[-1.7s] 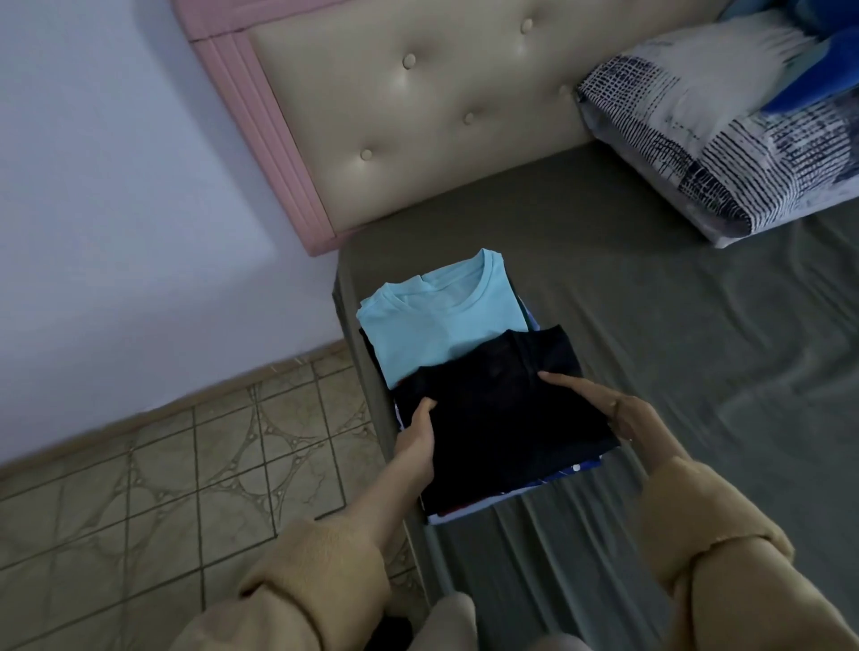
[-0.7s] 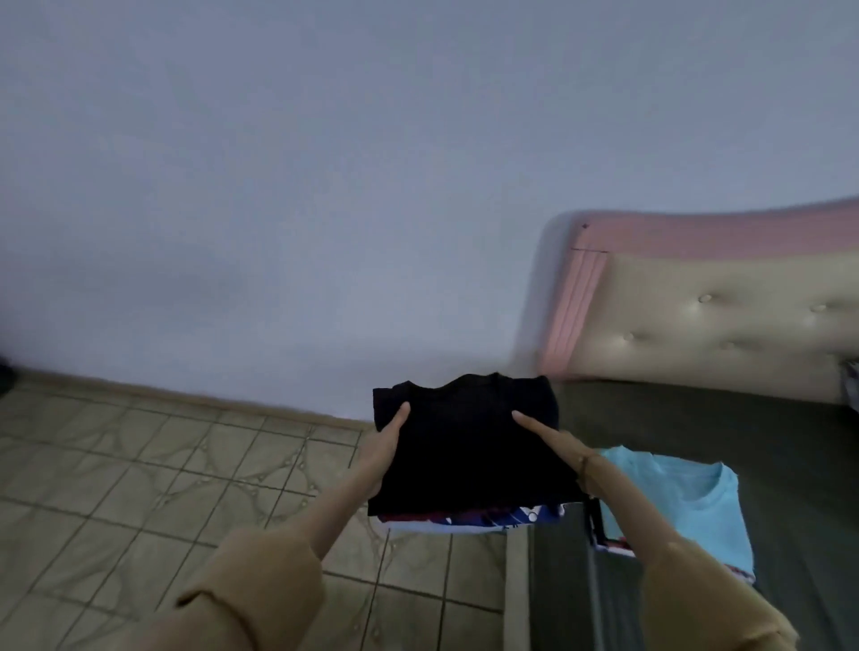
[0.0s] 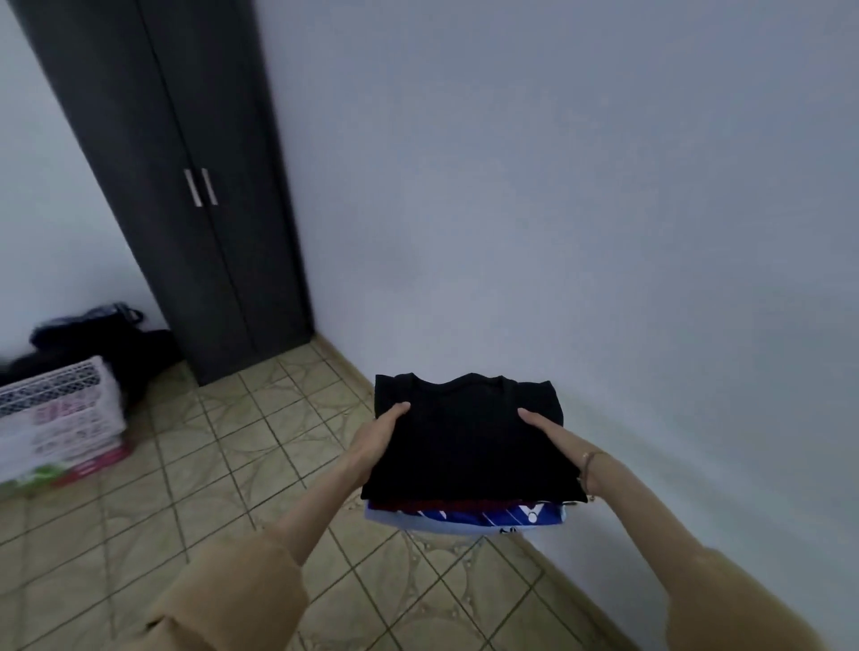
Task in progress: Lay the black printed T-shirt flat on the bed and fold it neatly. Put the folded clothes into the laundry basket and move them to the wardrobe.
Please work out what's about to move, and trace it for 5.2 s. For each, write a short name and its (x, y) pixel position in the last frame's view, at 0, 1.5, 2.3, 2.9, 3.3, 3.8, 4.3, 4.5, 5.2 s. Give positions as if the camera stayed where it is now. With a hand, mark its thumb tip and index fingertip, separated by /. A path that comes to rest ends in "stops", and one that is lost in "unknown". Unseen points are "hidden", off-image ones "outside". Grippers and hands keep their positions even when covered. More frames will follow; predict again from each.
stack of folded clothes with black shirt on top: (470, 446) (18, 305) outside outside outside outside outside outside hidden
left hand: (413, 399)/(416, 420) outside outside outside outside outside outside outside (183, 368)/(170, 361)
right hand: (511, 411)/(513, 443) (25, 269)/(48, 289) outside outside outside outside outside outside (90, 381)/(96, 384)

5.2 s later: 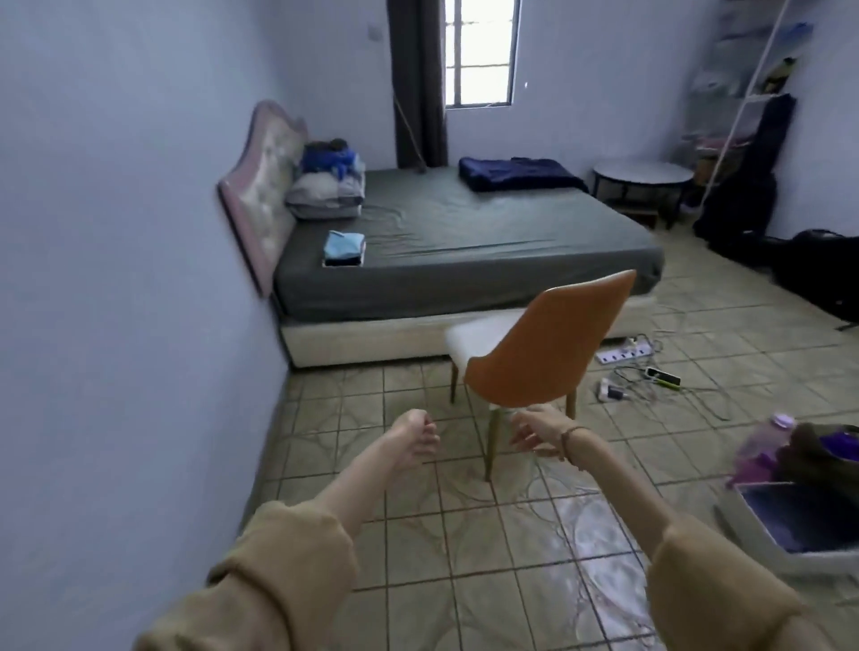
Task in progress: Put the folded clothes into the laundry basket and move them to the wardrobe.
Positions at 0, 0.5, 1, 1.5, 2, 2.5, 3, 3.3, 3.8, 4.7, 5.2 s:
stack of folded clothes with light blue shirt on top: (344, 248) (344, 248) (344, 248) (344, 248) (344, 248) (344, 248) (337, 259) (337, 251) (337, 241) (246, 267) (205, 357)
left hand: (426, 420)/(438, 431) (352, 313)/(357, 311) (329, 262)/(332, 259) (325, 238)/(329, 238) (325, 232)/(327, 244) (334, 242)/(334, 254) (332, 265)/(333, 287) (329, 247)/(330, 261) (328, 243)/(329, 248) (224, 257)/(232, 292) (202, 342)/(211, 392)
right hand: (513, 419)/(510, 425) (408, 290)/(409, 299) (360, 239)/(361, 243) (342, 217)/(343, 218) (332, 209)/(333, 214) (338, 228)/(340, 230) (335, 240)/(336, 239) (339, 239)/(340, 249) (341, 230)/(341, 241) (217, 241)/(229, 264) (139, 332)/(153, 364)

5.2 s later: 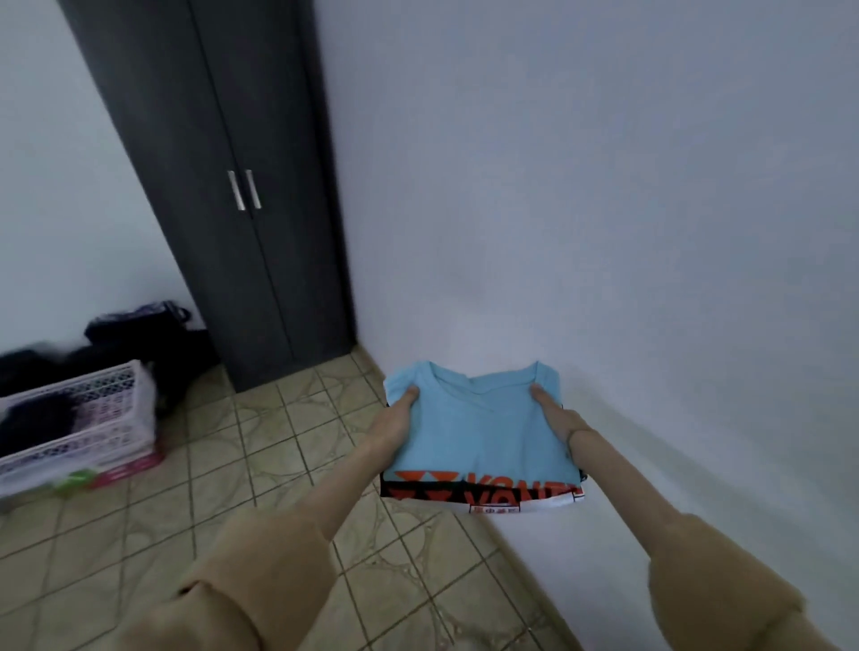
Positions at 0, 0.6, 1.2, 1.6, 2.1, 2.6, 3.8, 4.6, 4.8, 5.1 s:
stack of folded clothes with light blue shirt on top: (478, 435) (292, 331) (163, 304) (111, 295) (74, 325) (74, 376) (100, 392) (100, 392) hidden hidden
left hand: (419, 375)/(418, 404) (223, 315)/(233, 337) (91, 300)/(110, 328) (43, 298)/(67, 320) (23, 339)/(45, 348) (35, 393)/(51, 405) (16, 368)/(25, 373) (52, 219)/(61, 215) (102, 206)/(107, 206) (142, 194)/(149, 190)
right hand: (529, 380)/(535, 418) (300, 272)/(321, 299) (159, 256)/(190, 278) (100, 257)/(132, 276) (57, 298)/(88, 308) (52, 357)/(78, 362) (23, 343)/(33, 346) (69, 198)/(74, 202) (109, 192)/(111, 194) (162, 179)/(162, 178)

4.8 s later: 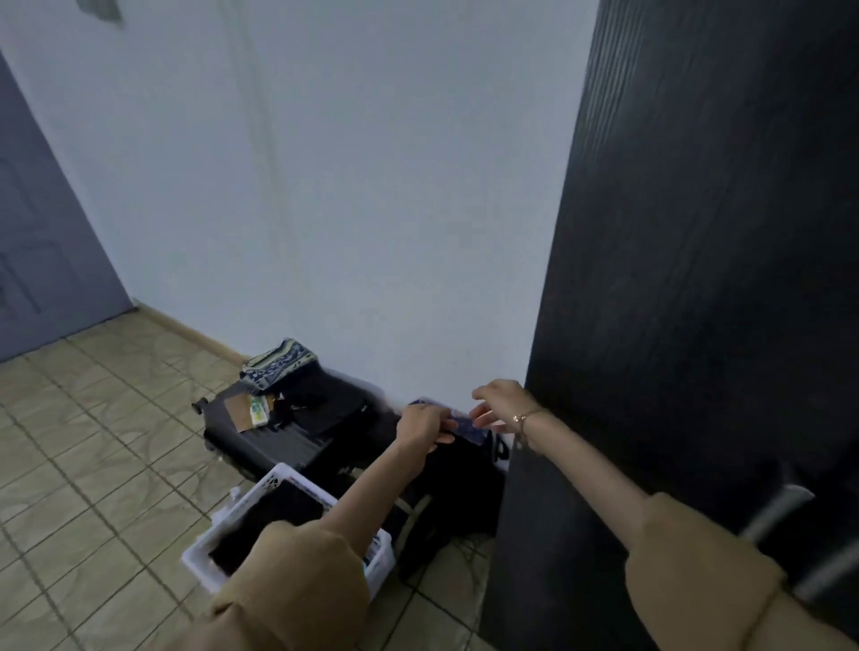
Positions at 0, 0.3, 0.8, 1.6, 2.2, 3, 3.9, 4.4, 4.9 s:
dark wooden left wardrobe door: (698, 362) (698, 362) (698, 362) (709, 342) (674, 349) (688, 347) (688, 347) (686, 341) (713, 382)
left hand: (445, 412)/(454, 416) (529, 433)/(546, 439) (765, 471)/(776, 483) (820, 494)/(804, 525) (807, 487)/(783, 530) outside outside (853, 491)/(792, 477) (794, 504)/(813, 516)
right hand: (473, 392)/(473, 400) (600, 423)/(599, 432) (828, 516)/(819, 528) outside outside unknown

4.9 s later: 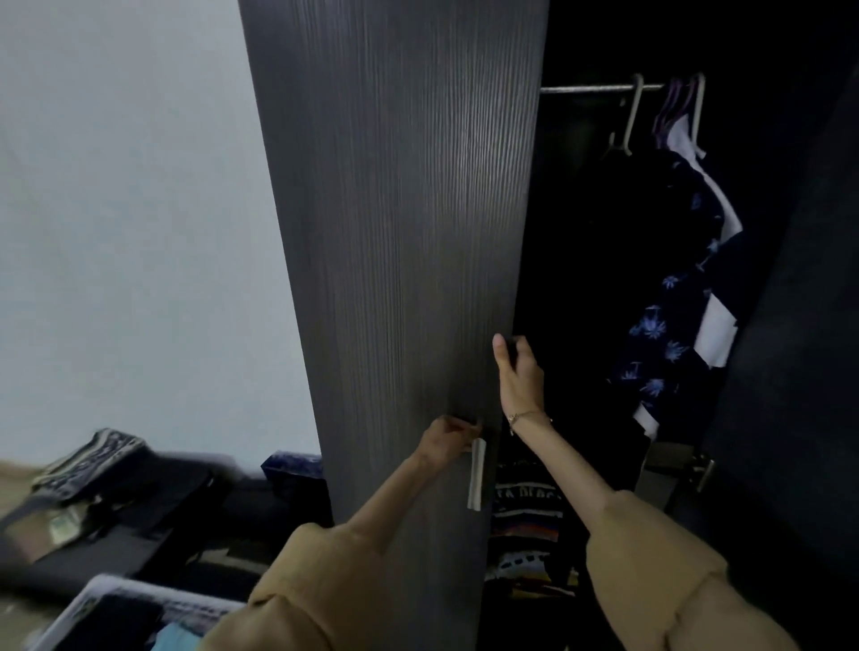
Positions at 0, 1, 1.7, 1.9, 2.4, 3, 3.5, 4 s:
stack of folded clothes with light blue shirt on top: (174, 639) (174, 639) (174, 639) (174, 639) (174, 639) (174, 639) outside outside
dark wooden left wardrobe door: (409, 362) (244, 434) (166, 422) (142, 484) stops
left hand: (474, 430)/(479, 434) (231, 542)/(228, 549) (133, 562)/(167, 536) (45, 613)/(87, 590) outside outside outside outside
right hand: (499, 338)/(496, 345) (163, 485)/(205, 476) (69, 482)/(65, 507) outside (3, 637)/(8, 631) (131, 642)/(150, 625) outside/(191, 628) outside

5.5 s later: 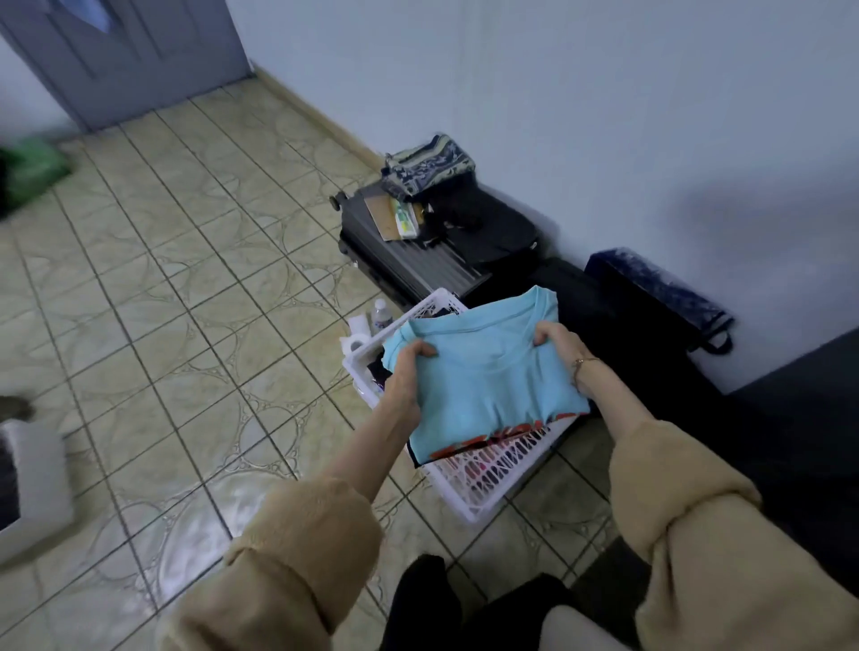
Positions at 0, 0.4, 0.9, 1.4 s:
stack of folded clothes with light blue shirt on top: (486, 376) (450, 372) outside hidden
left hand: (445, 355)/(441, 360) (363, 291)/(385, 324) (98, 539)/(250, 510) unknown
right hand: (532, 341)/(533, 349) (545, 281)/(538, 335) outside unknown

